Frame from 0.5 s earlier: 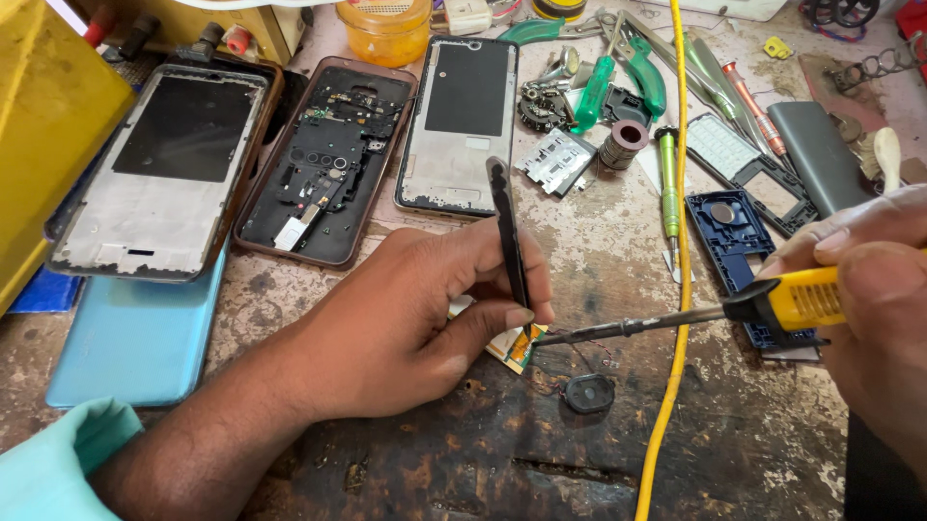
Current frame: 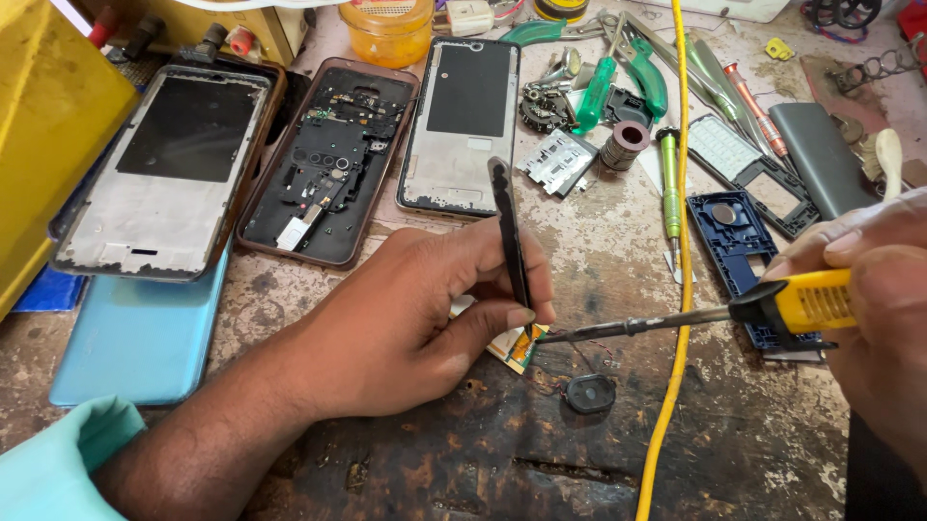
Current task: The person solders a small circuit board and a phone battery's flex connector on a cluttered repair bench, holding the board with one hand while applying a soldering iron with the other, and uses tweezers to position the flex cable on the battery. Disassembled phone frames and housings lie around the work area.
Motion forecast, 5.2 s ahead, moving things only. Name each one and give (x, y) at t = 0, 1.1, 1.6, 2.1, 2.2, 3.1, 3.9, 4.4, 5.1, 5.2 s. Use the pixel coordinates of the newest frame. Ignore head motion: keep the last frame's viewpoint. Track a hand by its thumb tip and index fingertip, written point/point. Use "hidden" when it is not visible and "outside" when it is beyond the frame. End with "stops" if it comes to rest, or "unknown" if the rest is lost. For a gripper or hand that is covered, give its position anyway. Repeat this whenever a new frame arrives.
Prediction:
yellow soldering iron: (759, 304) (748, 312) (743, 314) stops
right hand: (870, 264)/(841, 266) (848, 262)/(836, 274) (850, 272)/(830, 261) (859, 276)/(830, 263) (852, 276)/(827, 263) (855, 279)/(824, 269) (854, 281)/(824, 270) (852, 268)/(830, 258) (864, 281)/(836, 284) (862, 280)/(833, 281)

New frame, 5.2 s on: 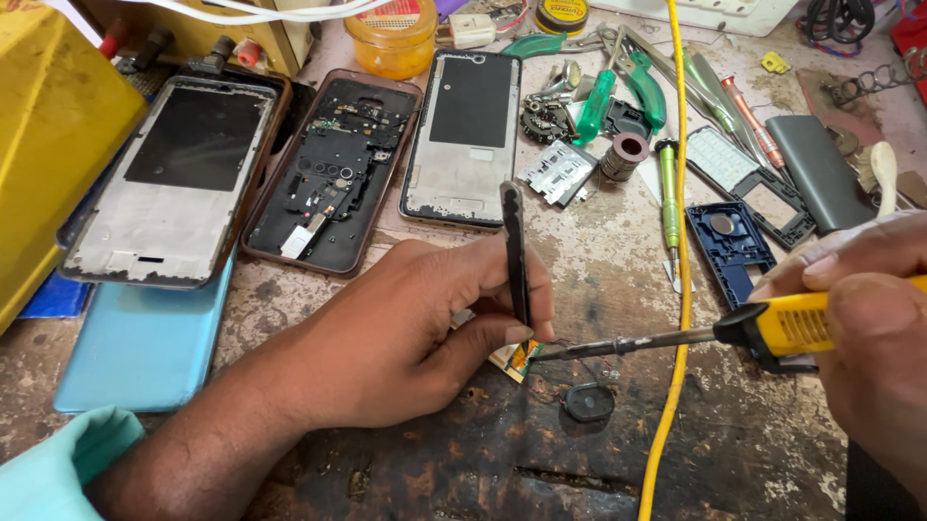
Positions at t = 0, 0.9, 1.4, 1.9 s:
yellow soldering iron: (742, 327) (877, 254) outside outside
black tweezers: (517, 262) (507, 254) (450, 180) (465, 164)
left hand: (510, 331)/(536, 311) (518, 318)/(543, 293) (486, 254)/(504, 191) (478, 239)/(490, 171)
right hand: (859, 290)/(831, 291) outside outside outside

